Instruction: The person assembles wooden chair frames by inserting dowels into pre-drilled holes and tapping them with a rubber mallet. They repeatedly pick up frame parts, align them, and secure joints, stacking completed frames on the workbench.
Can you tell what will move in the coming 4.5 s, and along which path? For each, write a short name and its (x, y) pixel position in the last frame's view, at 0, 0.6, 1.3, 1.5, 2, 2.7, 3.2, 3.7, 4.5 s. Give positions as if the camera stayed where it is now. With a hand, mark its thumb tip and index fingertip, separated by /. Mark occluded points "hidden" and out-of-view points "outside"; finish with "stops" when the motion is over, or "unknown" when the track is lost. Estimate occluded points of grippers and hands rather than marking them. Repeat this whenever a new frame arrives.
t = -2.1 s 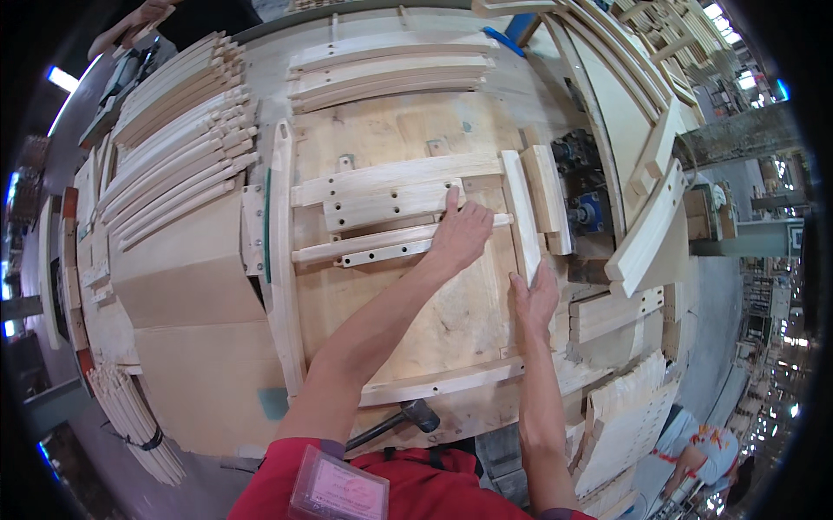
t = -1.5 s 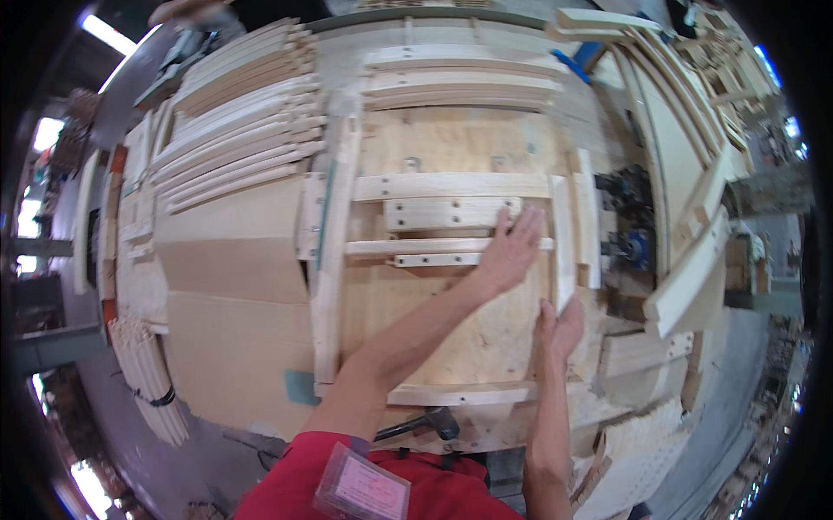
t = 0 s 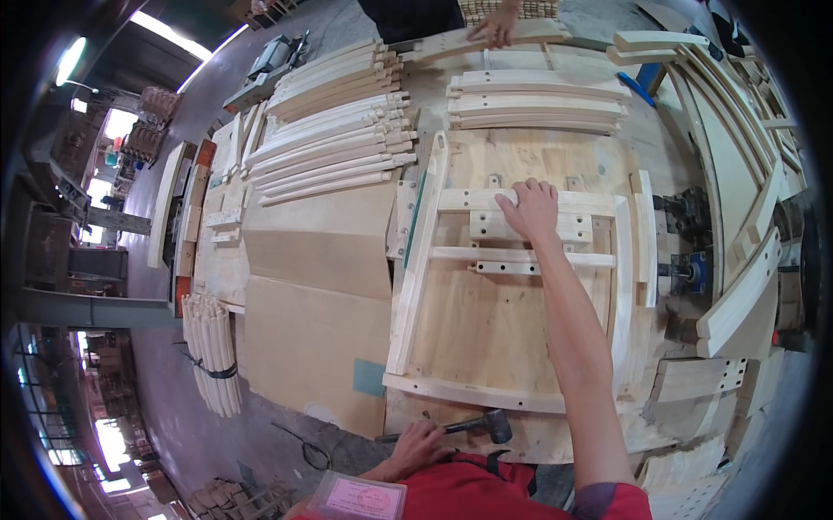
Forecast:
black rubber mallet: (466, 426) (358, 271) (230, 140) (409, 234) (298, 219) (443, 228) (394, 312) (450, 433) (499, 428)
assembled wooden chair frame: (521, 240) (528, 240) (536, 230) (507, 250) (526, 245) (527, 241) (528, 243) (574, 257) (759, 130)
left hand: (448, 435)/(444, 422) (378, 363)/(373, 342) (298, 176)/(316, 190) (387, 227)/(378, 224) (366, 292)/(361, 287) (436, 255)/(423, 253) (392, 365)/(388, 365) (450, 474)/(449, 465) (500, 479)/(494, 466)
right hand: (498, 196)/(515, 189) (505, 198)/(522, 190) (515, 195)/(530, 187) (492, 202)/(508, 193) (504, 200)/(520, 190) (501, 210)/(515, 201) (566, 281)/(609, 259) (638, 398)/(658, 365) (772, 200)/(773, 208)

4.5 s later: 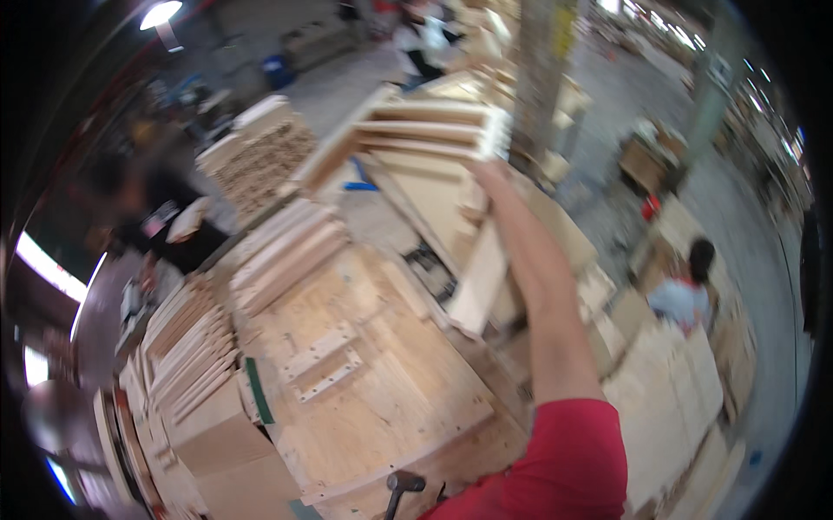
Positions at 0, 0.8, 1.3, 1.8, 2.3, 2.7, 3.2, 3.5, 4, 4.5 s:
assembled wooden chair frame: (416, 135) (406, 148) stops
bundle of six slotted wooden rails: hidden (661, 399) (661, 399) (666, 396) (628, 440) (608, 468) outside outside outside outside
left hand: outside (415, 515)/(402, 499) (626, 453)/(629, 425) (653, 430)/(640, 424) (626, 473)/(616, 465) (605, 507)/(602, 493) outside outside outside outside
right hand: (441, 177)/(458, 177) (623, 486)/(632, 494) (640, 485)/(620, 479) (646, 464)/(634, 462) (629, 503)/(617, 492) outside/(610, 516) outside outside outside outside

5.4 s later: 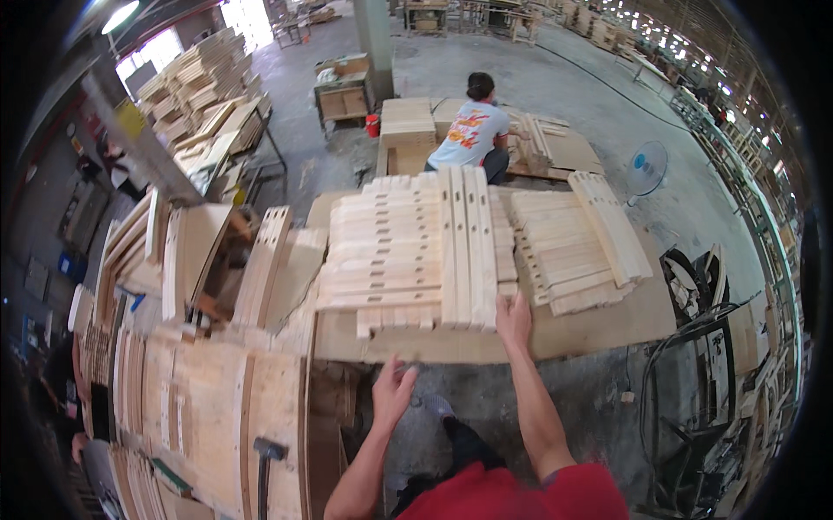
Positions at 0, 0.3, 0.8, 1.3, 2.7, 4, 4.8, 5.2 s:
bundle of four slotted wooden rails: (467, 247) (476, 235) (456, 293) (225, 500) outside hidden outside outside
bunch of short slotted wooden legs: (263, 266) (263, 266) (263, 266) (263, 266) (263, 266) (263, 266) (221, 234) (181, 241)
left hand: (411, 368)/(398, 355) (465, 294)/(461, 302) (467, 358)/(460, 349) outside/(280, 518) outside (232, 342)/(200, 310) (200, 256)/(179, 243) (183, 252)/(162, 247)
right hand: (497, 294)/(513, 292) (486, 303)/(485, 305) (472, 347)/(472, 331) outside/(270, 501) outside (253, 370)/(262, 355) (259, 308)/(266, 298) (179, 277)/(184, 279)

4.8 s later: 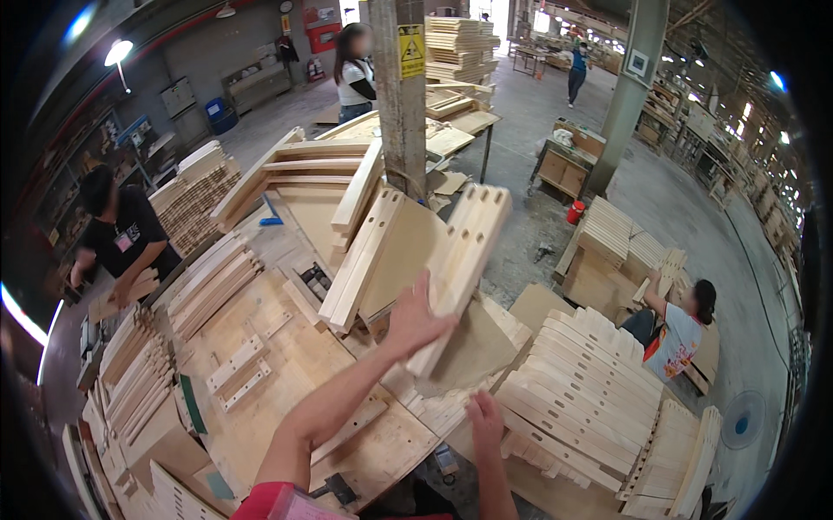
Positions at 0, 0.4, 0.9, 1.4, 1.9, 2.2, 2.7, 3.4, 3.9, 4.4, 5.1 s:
bunch of short slotted wooden legs: (456, 276) (399, 242) (392, 270) stops
short slotted wooden leg: hidden (420, 244) (396, 327) (302, 411) (284, 391) (284, 368) (289, 353) (280, 358) stops
long curved slotted wooden rail: hidden hidden hidden outside outside outside (182, 436) (177, 427) (159, 447) stops
thin wooden crossbar: hidden hidden hidden hidden hidden hidden (96, 437) (96, 437) (96, 437) (103, 440) (126, 420)
left hand: (453, 318)/(424, 270) (417, 280)/(388, 248) (216, 456)/(190, 444) outside outside outside (203, 448)/(182, 441) (204, 455)/(185, 450) (138, 440)/(131, 434) (141, 429)/(134, 422) (151, 429)/(137, 428)
right hand: (470, 403)/(477, 390) (399, 310)/(396, 306) (378, 395)/(385, 365) (292, 444)/(283, 411) (282, 433)/(278, 398) (287, 404)/(288, 377) (292, 394)/(297, 369) (291, 271)/(306, 248) (277, 426)/(280, 405) (279, 441)/(281, 422) (163, 418)/(156, 404)

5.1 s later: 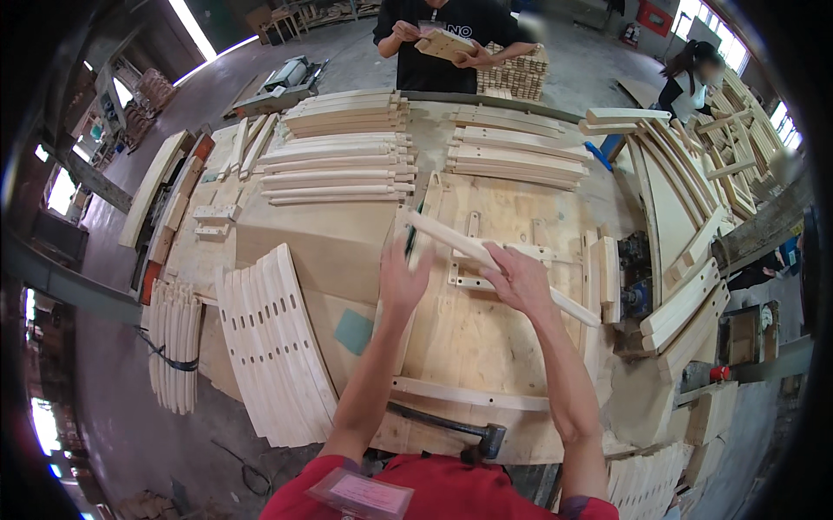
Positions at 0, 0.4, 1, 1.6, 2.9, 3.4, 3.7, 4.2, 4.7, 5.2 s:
short slotted wooden leg: (591, 309) (591, 309) (591, 309) (591, 309) (591, 309) (591, 309) (591, 309) (591, 309) (591, 309) (606, 295)
long curved slotted wooden rail: (414, 266) (432, 256) (431, 251) (434, 250) (433, 252) (434, 245) (433, 248) stops
thin wooden crossbar: (501, 266) (515, 272) (513, 271) (515, 273) (511, 281) stops
wide wooden crossbar with holes: hidden hidden hidden hidden (535, 150) (530, 145) (527, 187) (526, 232) (541, 230) (541, 232)
left hand: (429, 253)/(402, 232) (422, 309)/(407, 279) (423, 304)/(409, 274) (427, 304)/(413, 273) (429, 302)/(416, 272) (424, 304)/(411, 276) (426, 302)/(412, 274) (427, 307)/(413, 278) (528, 237)/(519, 211) (551, 244)/(543, 217)
right hand: (486, 271)/(486, 247) (491, 282)/(491, 267) (458, 274)/(458, 260) (463, 271)/(460, 260) (460, 269)/(458, 256) (533, 152)/(537, 137) (531, 198)/(531, 180) (516, 234)/(512, 225) (539, 236)/(544, 225) (599, 329)/(613, 326)

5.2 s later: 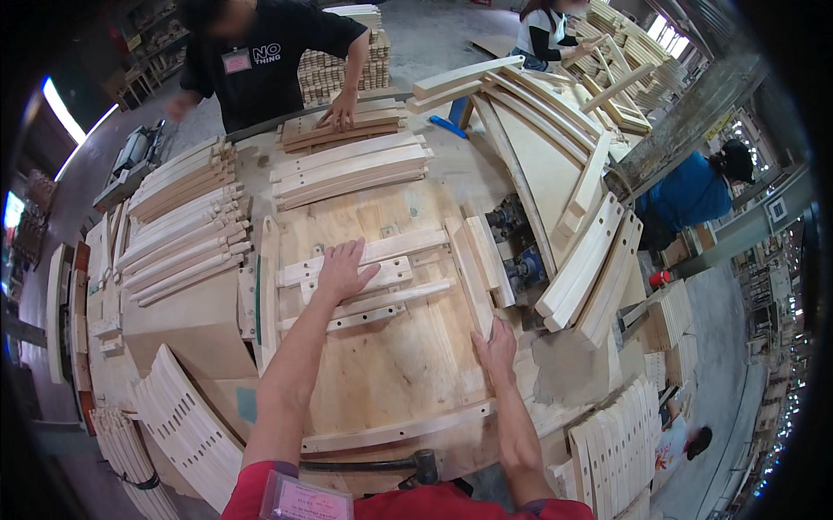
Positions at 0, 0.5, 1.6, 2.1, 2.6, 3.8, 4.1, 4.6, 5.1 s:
short slotted wooden leg: (472, 286) (477, 288) (464, 300) (470, 303) (461, 298) (457, 295) (458, 296) (449, 302) (441, 310)
thin wooden crossbar: (368, 304) (368, 304) (368, 304) (368, 304) (368, 304) (359, 308) (360, 308) (352, 315) (352, 315)
wide wooden crossbar with holes: (364, 255) (369, 257) (359, 265) (356, 263) (350, 261) (357, 260) (357, 260) (357, 260) (348, 264)
left hand: (379, 265)/(362, 236) (383, 269)/(367, 239) (393, 268)/(374, 244) (396, 268)/(375, 248) (389, 265)/(368, 241) (433, 297)/(426, 288) (436, 297)/(429, 288) (409, 380)/(403, 374) (365, 487)/(366, 474)
right hand: (474, 333)/(491, 321) (477, 335)/(491, 322) (465, 344)/(480, 337) (468, 349)/(484, 337) (460, 348)/(473, 335) (458, 346)/(474, 334) (459, 349)/(475, 337) (445, 353)/(470, 332) (311, 285)/(329, 258)

